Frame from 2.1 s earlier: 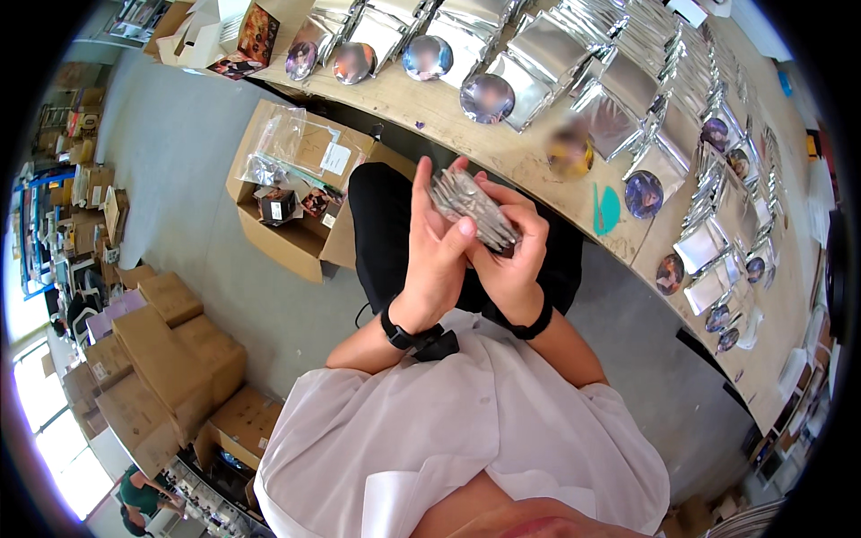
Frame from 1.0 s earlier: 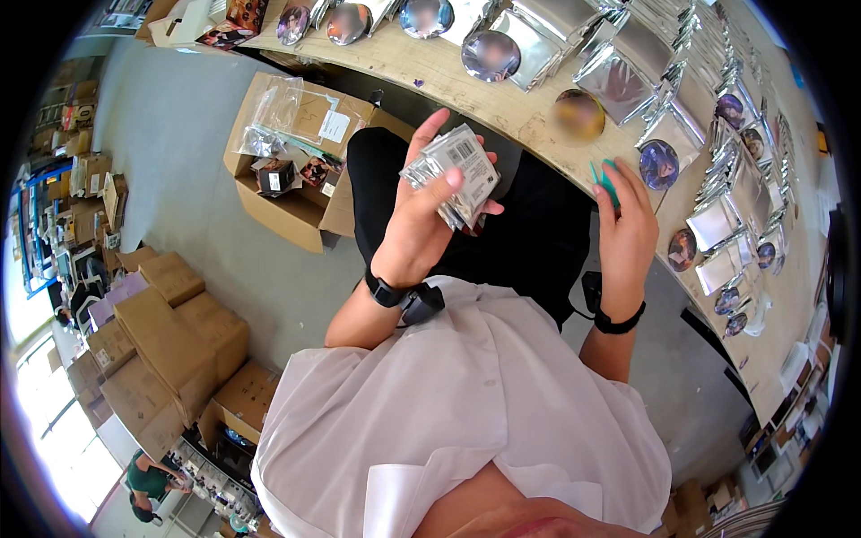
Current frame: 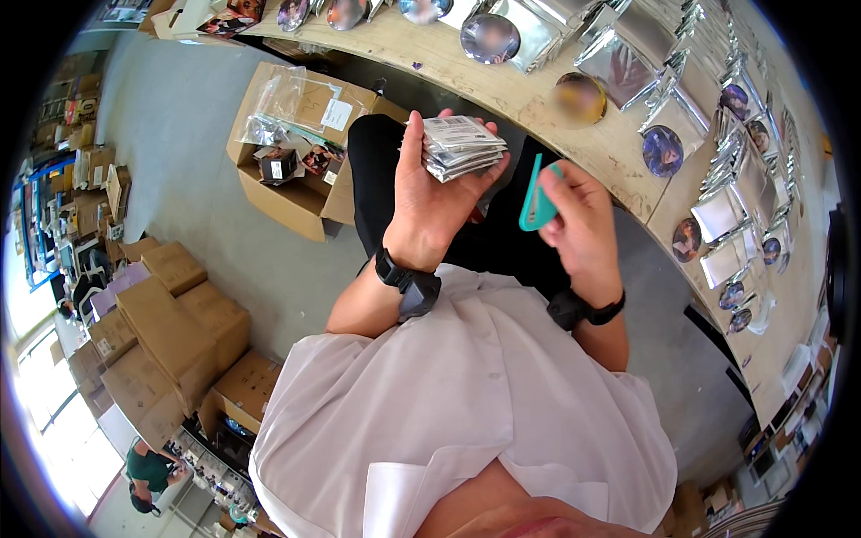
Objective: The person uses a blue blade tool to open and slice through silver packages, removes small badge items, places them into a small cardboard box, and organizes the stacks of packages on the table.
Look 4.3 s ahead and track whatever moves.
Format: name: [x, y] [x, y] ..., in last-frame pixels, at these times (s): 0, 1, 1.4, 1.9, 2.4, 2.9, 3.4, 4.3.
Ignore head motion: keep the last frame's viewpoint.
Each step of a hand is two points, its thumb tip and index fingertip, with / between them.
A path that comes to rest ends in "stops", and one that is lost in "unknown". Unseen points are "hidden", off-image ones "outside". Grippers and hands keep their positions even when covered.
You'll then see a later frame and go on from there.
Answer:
stack of silver foil packets: [461, 147] [468, 163] [435, 136] [442, 130] [481, 189] [428, 143] [435, 147] [456, 177]
teal blade tool: [540, 198] [460, 198] [520, 211] [464, 195] [562, 107] [466, 216] [469, 211] [502, 167]
left hand: [410, 115]/[452, 112] [425, 147]/[443, 135] [391, 110]/[431, 102] [400, 104]/[428, 106] [466, 156]/[460, 150] [388, 121]/[421, 121] [396, 124]/[421, 125] [437, 138]/[437, 139]
right hand: [548, 172]/[539, 186] [454, 194]/[473, 191] [515, 185]/[523, 198] [464, 175]/[479, 183] [573, 98]/[570, 112] [465, 198]/[484, 209] [469, 193]/[488, 203] [501, 147]/[511, 164]

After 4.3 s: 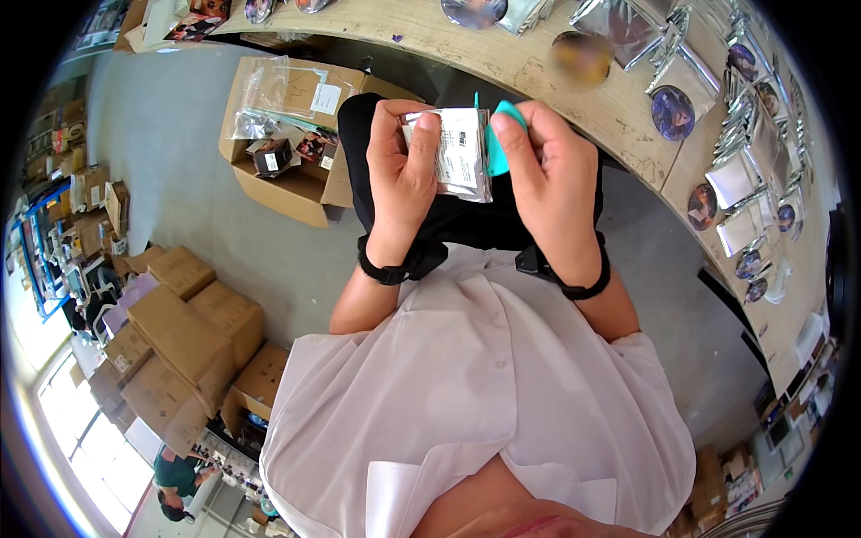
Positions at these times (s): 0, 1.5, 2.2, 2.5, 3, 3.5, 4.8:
stack of silver foil packets: [451, 152] [446, 172] [406, 131] [406, 133] [408, 135] [473, 191] [472, 152]
teal blade tool: [499, 139] [555, 85] [476, 195] [476, 198] [477, 198] [531, 65] [621, 115]
left hand: [425, 112]/[426, 113] [406, 133]/[425, 130] [359, 113]/[401, 107] [359, 115]/[400, 110] [359, 115]/[400, 110] [441, 144]/[442, 137] [429, 107]/[458, 112]
right hand: [496, 116]/[510, 133] [558, 66]/[559, 81] [471, 176]/[500, 184] [472, 176]/[500, 186] [472, 176]/[500, 186] [535, 53]/[542, 59] [492, 191]/[497, 111]

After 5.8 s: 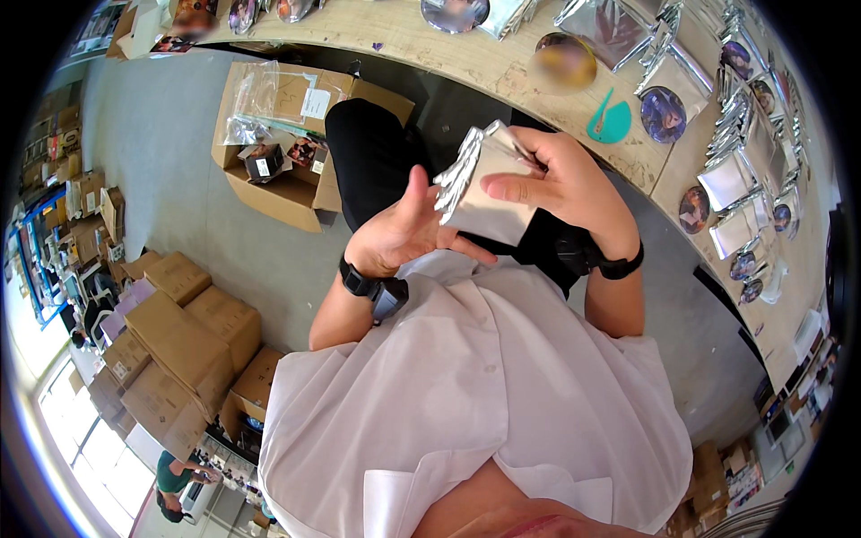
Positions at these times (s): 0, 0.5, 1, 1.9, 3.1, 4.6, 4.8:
stack of silver foil packets: [487, 184] [467, 241] [445, 211] [460, 230] [460, 236] [560, 210] [556, 206]
single silver foil packet with badge: hidden hidden hidden hidden [474, 230] [797, 199] [795, 191]
left hand: [405, 160]/[496, 174] [427, 260]/[493, 154] [429, 263]/[486, 155] [454, 295]/[501, 196] [439, 258]/[502, 181] [547, 193]/[574, 171] [528, 178]/[570, 164]
right hand: [482, 192]/[499, 171] [468, 265]/[459, 204] [478, 229]/[466, 183] [505, 243]/[508, 229] [501, 187]/[494, 177] [804, 181]/[802, 176] [801, 170]/[800, 160]

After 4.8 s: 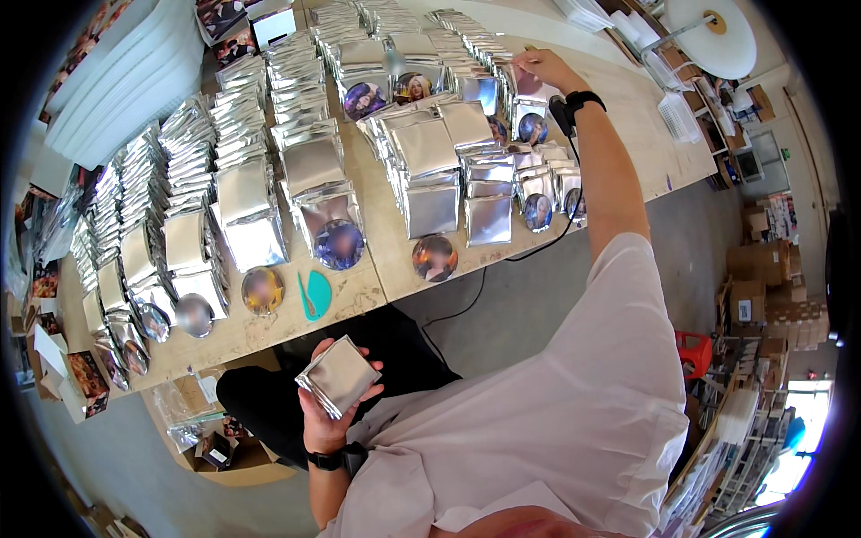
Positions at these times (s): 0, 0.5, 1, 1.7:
stack of silver foil packets: [338, 377] [336, 374] [347, 413] [334, 421]
left hand: [299, 388]/[328, 338] [335, 406]/[333, 329] [367, 446]/[357, 365] [331, 441]/[343, 366]
right hand: [514, 63]/[507, 57] [512, 161]/[496, 144] [371, 404]/[361, 401] [340, 404]/[331, 398]

